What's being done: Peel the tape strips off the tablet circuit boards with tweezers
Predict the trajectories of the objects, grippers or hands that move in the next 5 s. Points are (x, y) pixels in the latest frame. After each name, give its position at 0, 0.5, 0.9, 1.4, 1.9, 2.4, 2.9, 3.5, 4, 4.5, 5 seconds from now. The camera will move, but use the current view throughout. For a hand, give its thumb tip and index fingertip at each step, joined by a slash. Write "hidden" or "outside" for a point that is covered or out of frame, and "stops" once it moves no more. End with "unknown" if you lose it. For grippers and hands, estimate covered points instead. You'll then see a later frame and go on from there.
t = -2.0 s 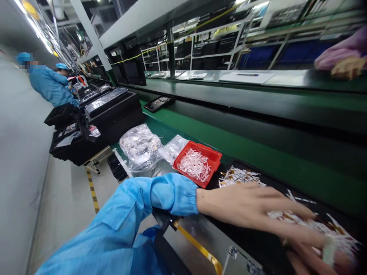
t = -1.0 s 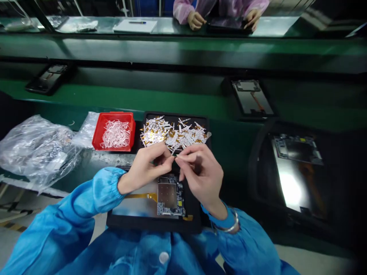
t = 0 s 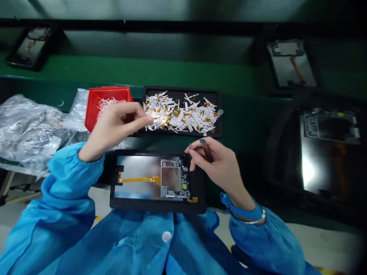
metal tweezers: (206, 150) (192, 159) (197, 157) (205, 154) (213, 150) (200, 140) stops
white strip with amber tab: (176, 148) (175, 154) (170, 155) (173, 157) (175, 156) stops
left hand: (157, 120)/(145, 127) (156, 139)/(158, 140) (156, 151)/(162, 147) (161, 161)/(168, 159) (166, 163)/(178, 160) (167, 163)/(178, 160) (168, 170)/(177, 162) stops
right hand: (190, 151)/(189, 153) (183, 155)/(176, 155) (183, 155)/(175, 156) (184, 159)/(177, 159) (208, 140)/(207, 150) (185, 149)/(197, 143) (185, 148)/(197, 143) (185, 148)/(198, 142) (185, 148)/(198, 142) (185, 149)/(197, 144) (183, 150)/(198, 145)

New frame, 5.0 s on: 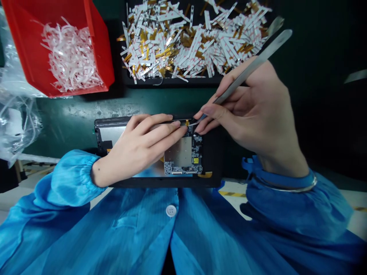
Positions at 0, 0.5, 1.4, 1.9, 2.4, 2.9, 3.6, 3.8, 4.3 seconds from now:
metal tweezers: (241, 79) (330, 132) (221, 200) (204, 200) (228, 203) (199, 199) (192, 187) (196, 185) (263, 172)
open tablet in black tray: (158, 152) (159, 151) (158, 157) (162, 162) (161, 160) (159, 156) (156, 152) (157, 152) hidden
left hand: (170, 143)/(184, 129) (170, 144)/(183, 132) (194, 172)/(197, 160) (187, 163)/(187, 165) (182, 161)/(187, 160) (180, 168)/(186, 167) (178, 180)/(194, 171) (174, 183)/(188, 177) (161, 160)/(169, 143)
right hand: (195, 110)/(226, 94) (278, 136)/(264, 158) (200, 180)/(203, 183) (200, 183)/(200, 186) (205, 179)/(211, 184) (194, 181)/(192, 184) (194, 182)/(190, 179) (201, 176)/(198, 181) (224, 172)/(245, 166)

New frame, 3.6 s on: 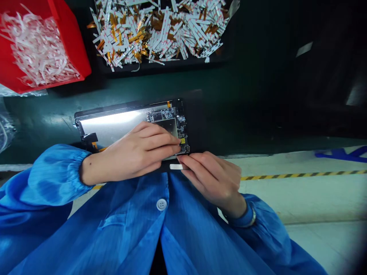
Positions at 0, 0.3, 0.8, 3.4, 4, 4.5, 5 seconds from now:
metal tweezers: (181, 167) (184, 164) (240, 138) hidden hidden (176, 13) (169, 58)
open tablet in black tray: hidden hidden hidden (133, 142) (143, 152) stops
white strip with amber tab: hidden hidden hidden hidden hidden (137, 33) (144, 22)
left hand: (166, 161)/(180, 151) (163, 164)/(176, 158) (146, 142)/(152, 124) (32, 104)/(62, 66) (106, 75)/(118, 78) (121, 26)/(115, 51) (125, 22)/(127, 71)
right hand: (182, 162)/(179, 160) (188, 155)/(186, 160) (208, 146)/(224, 138) unknown

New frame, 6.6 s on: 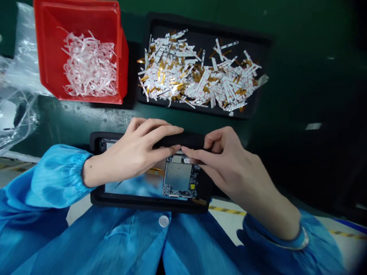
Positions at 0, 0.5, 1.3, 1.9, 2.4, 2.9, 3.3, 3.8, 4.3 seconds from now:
metal tweezers: (196, 161) (210, 153) (240, 134) (241, 135) (244, 135) (232, 188) (225, 218) (224, 224) (196, 229)
open tablet in black tray: (151, 170) (151, 170) (151, 170) (151, 170) (151, 170) (151, 170) (152, 166) (152, 166) (150, 162)
white strip with amber tab: (179, 150) (187, 148) (190, 152) (190, 151) (190, 150) hidden hidden hidden (190, 149)
left hand: (169, 154)/(176, 148) (171, 154)/(186, 148) (177, 160)/(193, 154) (177, 171)/(191, 164) (175, 168)/(187, 160) (180, 167)/(186, 164) (174, 168)/(185, 161) (198, 152)/(195, 142) (190, 194)/(197, 188)

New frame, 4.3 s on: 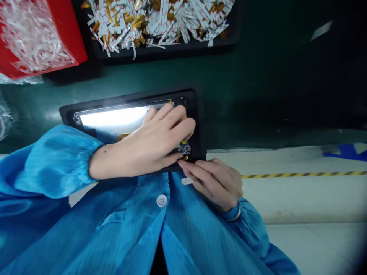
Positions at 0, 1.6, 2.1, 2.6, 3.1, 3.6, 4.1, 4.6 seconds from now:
metal tweezers: (192, 180) (208, 138) (221, 140) (251, 115) (313, 63) (221, 77) (200, 38) (203, 25)
left hand: (180, 149)/(184, 139) (170, 158)/(172, 155) unknown
right hand: (184, 164)/(182, 165) (178, 155)/(203, 146) (196, 147)/(204, 134) (322, 47)/(319, 33) (294, 50)/(280, 36) (206, 77)/(201, 83) (180, 44)/(180, 53) (179, 33)/(178, 26)

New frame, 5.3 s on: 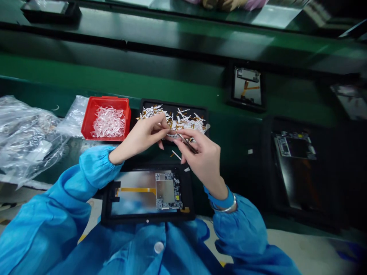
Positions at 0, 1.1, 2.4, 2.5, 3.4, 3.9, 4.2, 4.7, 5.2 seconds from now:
metal tweezers: (187, 143) (182, 172) (192, 157) (190, 155) (190, 154) (190, 154) (191, 155) (193, 156) (219, 195)
open tablet in black tray: (148, 193) (148, 193) (148, 193) (148, 193) (148, 193) (148, 193) (148, 193) (148, 193) (151, 185)
white strip with amber tab: (173, 135) (170, 169) stops
right hand: (177, 140)/(175, 135) (178, 169)/(175, 170) (187, 153)/(188, 160) (179, 160)/(187, 159) (176, 162)/(188, 156) (176, 161)/(188, 156) (177, 162)/(188, 158) (177, 162)/(189, 159) (208, 196)/(198, 194)

